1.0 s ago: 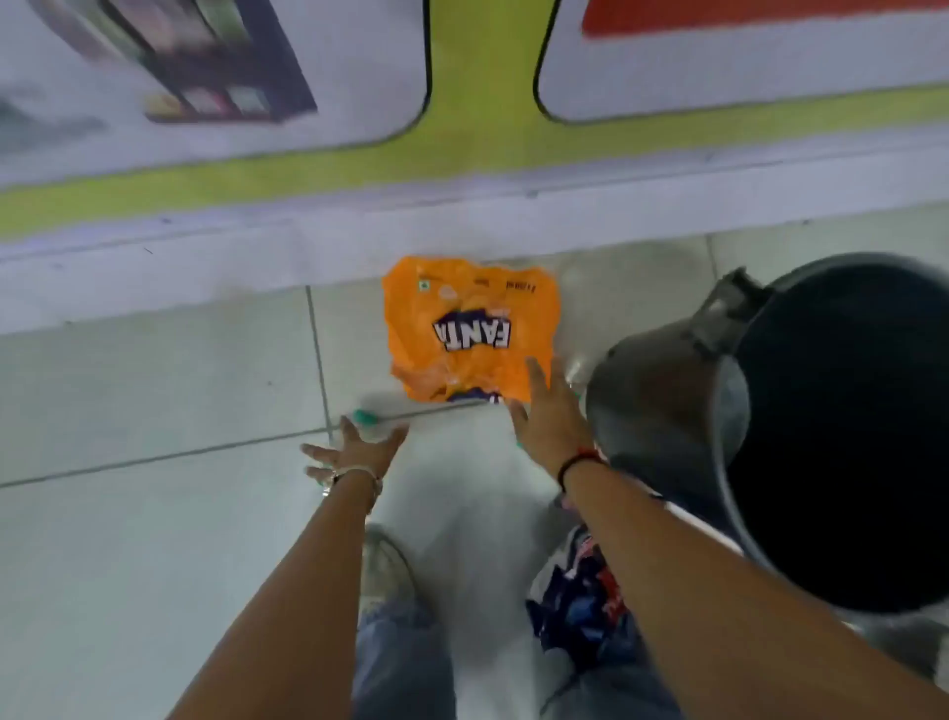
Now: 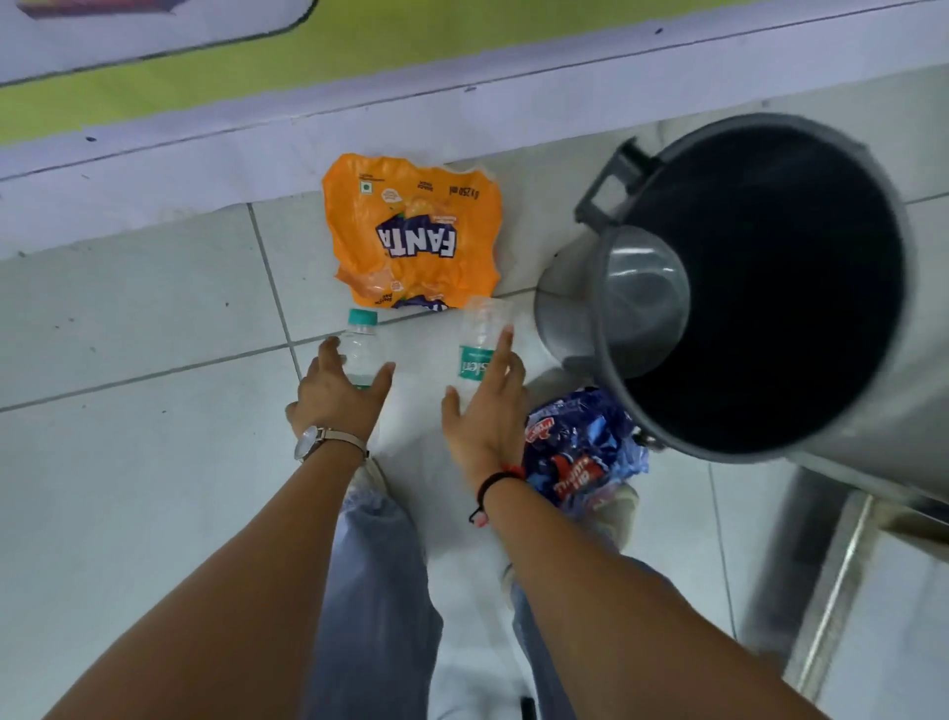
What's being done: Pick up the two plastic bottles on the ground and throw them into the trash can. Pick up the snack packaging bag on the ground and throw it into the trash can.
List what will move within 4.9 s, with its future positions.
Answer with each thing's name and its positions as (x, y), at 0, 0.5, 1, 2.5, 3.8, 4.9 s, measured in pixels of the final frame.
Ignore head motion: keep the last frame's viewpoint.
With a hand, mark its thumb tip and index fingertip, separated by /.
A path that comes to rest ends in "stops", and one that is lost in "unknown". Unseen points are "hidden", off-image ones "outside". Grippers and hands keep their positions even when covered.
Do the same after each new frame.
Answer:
clear plastic bottle with green cap: (359, 361) (605, 248) (665, 296) (665, 296) hidden hidden
clear plastic bottle with green label: (479, 353) (652, 275) (644, 321) (644, 321) hidden hidden
orange Fanta wrapper: (414, 235) (414, 235) (414, 235) (414, 235) (419, 213) outside
blue Thums Up wrapper: (581, 450) (581, 450) (581, 450) (426, 404) (419, 259) (612, 143)
left hand: (386, 359)/(331, 337) (723, 194)/(615, 138) (603, 292)/(562, 255) (357, 357)/(379, 340) (389, 305)/(395, 241) (469, 298)/(495, 225)
right hand: (450, 385)/(510, 324) (795, 281)/(922, 215) (776, 330)/(847, 294) (489, 350)/(461, 295) (450, 290)/(437, 243) (636, 378)/(650, 290)

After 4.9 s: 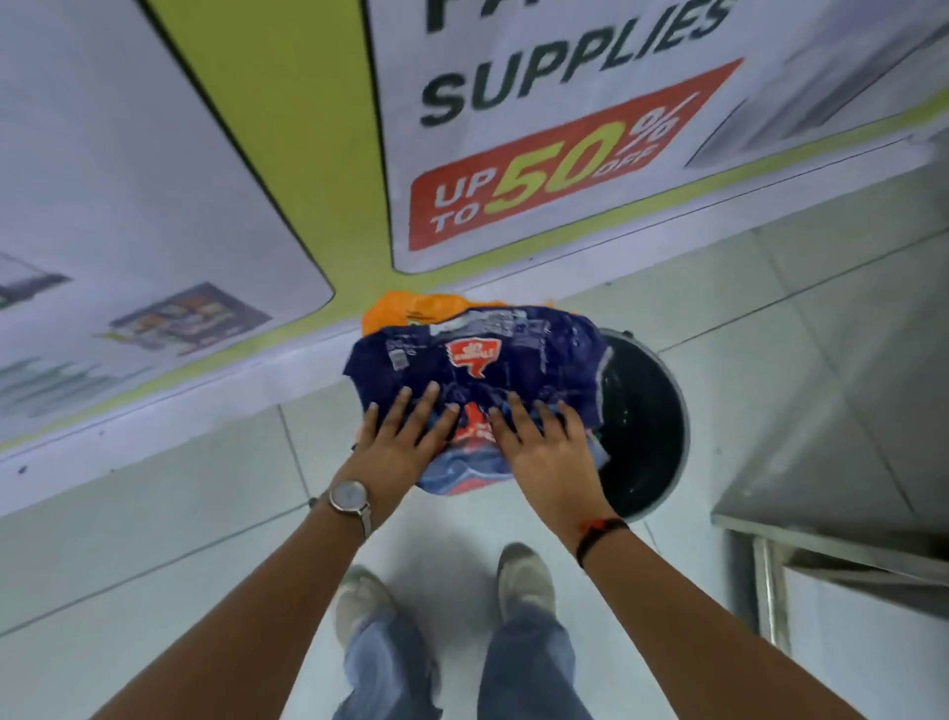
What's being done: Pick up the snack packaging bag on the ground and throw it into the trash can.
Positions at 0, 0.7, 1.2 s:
orange Fanta wrapper: (452, 341) (574, 384) (546, 378)
blue Thums Up wrapper: (474, 393) (613, 421) (585, 425)
left hand: (429, 463)/(437, 426) (592, 471)/(601, 407) (549, 445)/(559, 376)
right hand: (516, 484)/(513, 441) (597, 455)/(608, 403) (586, 455)/(584, 402)

